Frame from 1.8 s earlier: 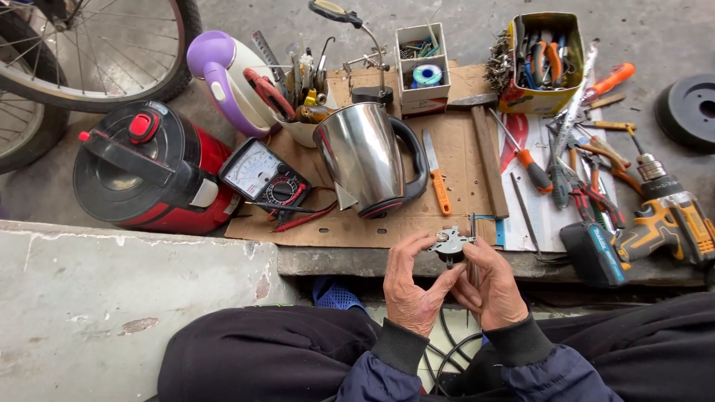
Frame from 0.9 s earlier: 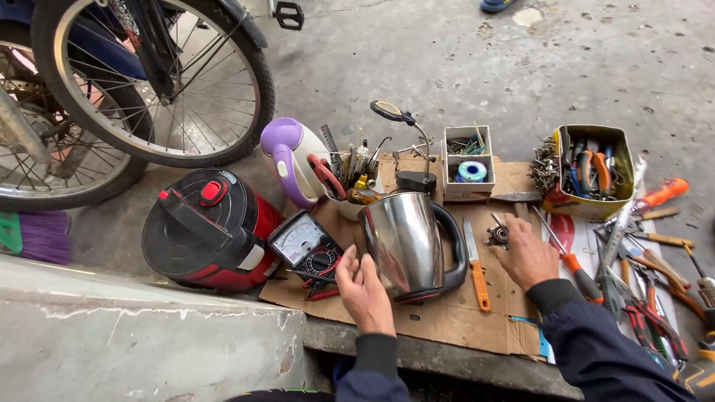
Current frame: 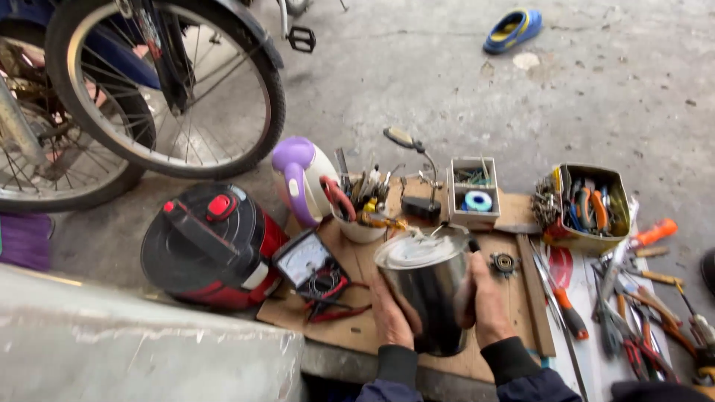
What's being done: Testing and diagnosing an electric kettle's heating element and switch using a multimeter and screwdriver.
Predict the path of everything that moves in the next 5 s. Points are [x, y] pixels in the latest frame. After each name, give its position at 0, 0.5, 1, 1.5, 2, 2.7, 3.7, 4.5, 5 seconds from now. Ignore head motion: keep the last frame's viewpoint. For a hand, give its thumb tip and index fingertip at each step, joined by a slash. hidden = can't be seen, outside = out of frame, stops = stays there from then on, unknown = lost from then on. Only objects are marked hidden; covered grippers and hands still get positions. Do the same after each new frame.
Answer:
stainless steel electric kettle: [429, 288] [442, 318] [446, 324] [455, 323] [452, 327] [456, 326] [454, 326] [457, 330] [442, 326]
left hand: [373, 280]/[373, 269] [384, 320]/[375, 296] [393, 316]/[393, 285] [416, 305]/[414, 280] [412, 304]/[413, 281] [421, 307]/[420, 280] [430, 308]/[435, 293] [453, 319]/[443, 307] [457, 372]/[464, 360]
right hand: [478, 255]/[452, 257] [517, 295]/[466, 284] [511, 301]/[474, 285] [526, 308]/[507, 297] [523, 311]/[498, 297] [525, 311]/[506, 300] [519, 306]/[503, 296] [520, 310]/[510, 300] [512, 335]/[500, 325]

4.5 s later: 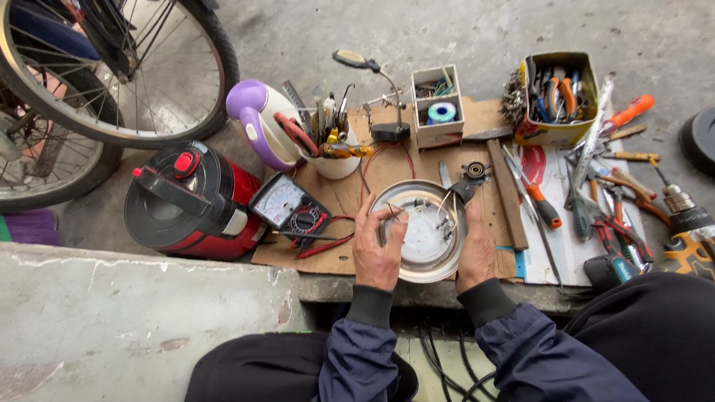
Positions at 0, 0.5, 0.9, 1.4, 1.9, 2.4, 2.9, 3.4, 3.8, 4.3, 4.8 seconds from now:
left hand: [405, 218]/[399, 211] [409, 261]/[413, 250] [428, 246]/[427, 239] [428, 244]/[419, 234] [432, 243]/[420, 236] [436, 240]/[433, 236] [432, 241]/[422, 243] [433, 243]/[429, 230] [432, 242]/[420, 240] [433, 243]/[421, 243] [431, 243]/[424, 239]
right hand: [468, 199]/[466, 195] [461, 222]/[459, 220] [459, 231]/[456, 223] stops

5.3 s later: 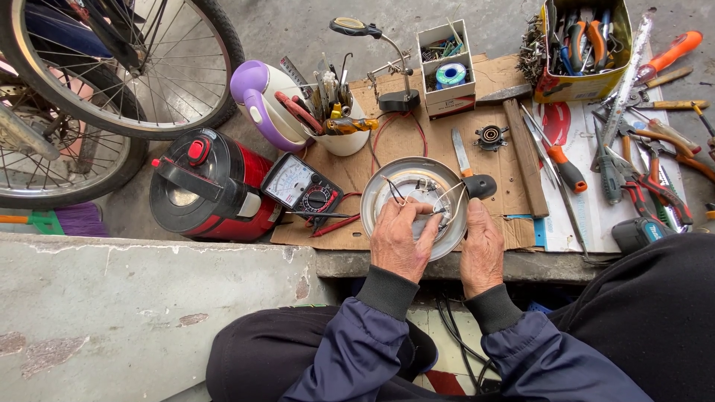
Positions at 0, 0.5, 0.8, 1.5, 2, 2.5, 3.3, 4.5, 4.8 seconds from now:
left hand: [437, 215]/[429, 213] [438, 216]/[429, 212] [439, 216]/[429, 210] [439, 212]/[436, 209] [439, 214]/[438, 216] [439, 213]/[440, 215] [422, 202]/[400, 193] [393, 206]/[365, 182] [435, 225]/[434, 217]
right hand: [472, 200]/[466, 193] [471, 200]/[465, 191] [473, 201]/[465, 192] [460, 208]/[467, 190] [460, 208]/[464, 195] [462, 205]/[465, 194] [462, 201]/[467, 190] [462, 207]/[466, 194] [462, 207]/[465, 196]

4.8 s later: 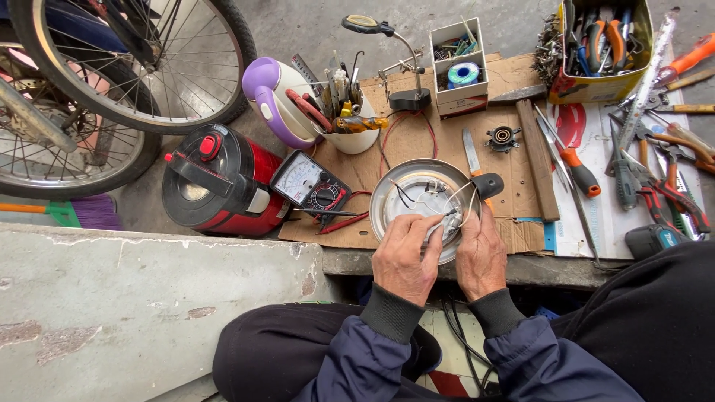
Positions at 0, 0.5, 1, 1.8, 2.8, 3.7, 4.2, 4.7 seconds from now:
stainless steel electric kettle: [426, 211] [423, 209] [414, 193] [409, 193] [396, 172] [401, 168] [401, 159] [421, 143]
left hand: [441, 226]/[441, 218] [396, 237]/[363, 220] [370, 210]/[357, 189] [362, 200]/[355, 191] [357, 175]/[358, 177] [354, 182]/[342, 176] [372, 166]/[348, 157] [396, 155]/[375, 142]
right hand: [470, 209]/[473, 197] [466, 205]/[471, 193] [449, 200]/[460, 187] [682, 173]/outside outside outside [449, 121]/[464, 113] [465, 117]/[474, 106]

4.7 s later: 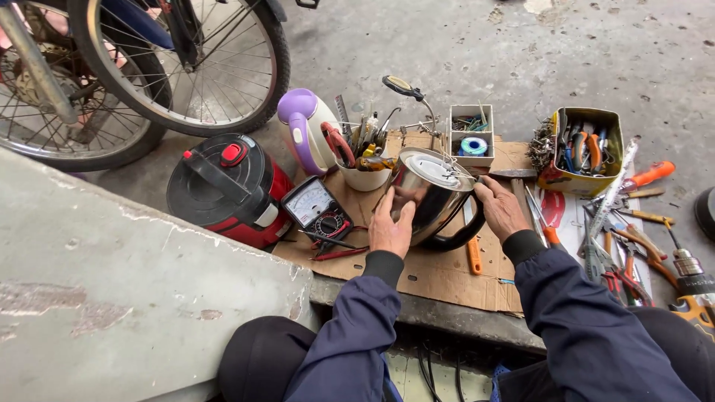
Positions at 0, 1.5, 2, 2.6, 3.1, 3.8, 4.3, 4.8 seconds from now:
stainless steel electric kettle: [432, 197] [427, 200] [427, 200] [427, 200] [427, 200] [449, 206] [435, 213] [421, 230]
red multimeter probe: [335, 255] [335, 255] [327, 251] [318, 281] [424, 227] [495, 259] [490, 271] [481, 278]
black multimeter probe: [328, 239] [328, 239] [326, 241] [319, 273] [429, 232] [508, 257] [503, 270] [492, 282]
left hand: [411, 203]/[391, 187] [348, 246]/[345, 263] [346, 248]/[352, 260] [335, 265]/[338, 261] [415, 257]/[412, 223] [460, 146]/[420, 153] [397, 188]/[399, 163] [381, 209]/[375, 186]
right hand: [475, 183]/[480, 175] [467, 230]/[464, 216] [442, 240]/[443, 234] [469, 206]/[490, 217] [411, 256]/[408, 218] [485, 252]/[474, 251] [478, 261]/[470, 256] [464, 281]/[453, 269]

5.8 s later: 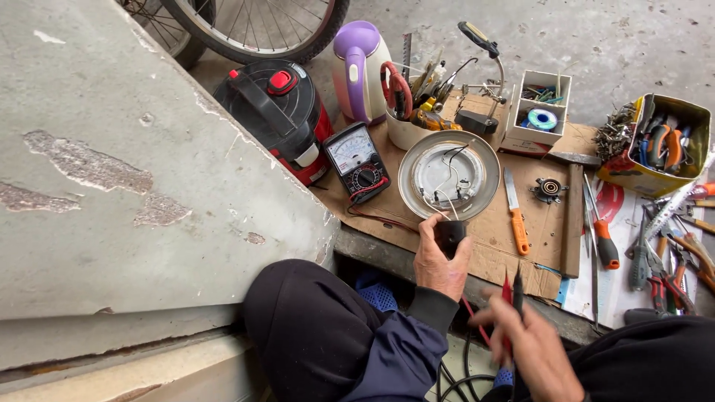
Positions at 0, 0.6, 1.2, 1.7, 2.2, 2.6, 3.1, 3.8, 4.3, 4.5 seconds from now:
stainless steel electric kettle: [449, 179] [465, 154] [498, 192] [489, 187] stops
red multimeter probe: [506, 297] [496, 329] [500, 246] [492, 241] [499, 244] [487, 256] [456, 252] [443, 248] stops
black multimeter probe: [518, 295] [507, 328] [512, 236] [503, 229] [513, 231] [486, 224] [600, 242] [555, 258] [538, 254] [537, 257]
left hand: [469, 239]/[444, 220] [470, 218]/[447, 190] [478, 243]/[477, 226] [480, 243]/[463, 220] [489, 237]/[484, 224] [482, 237]/[481, 223] [468, 229]/[466, 216] [461, 227]/[458, 221] stops
right hand: [493, 295]/[470, 318] [498, 326]/[479, 326] [500, 241]/[499, 238] [491, 237]/[493, 233] [498, 239]/[502, 234] [480, 237]/[483, 233] [615, 221]/[612, 203] [543, 226]/[525, 217] [514, 225]/[522, 215] [511, 226]/[519, 220]

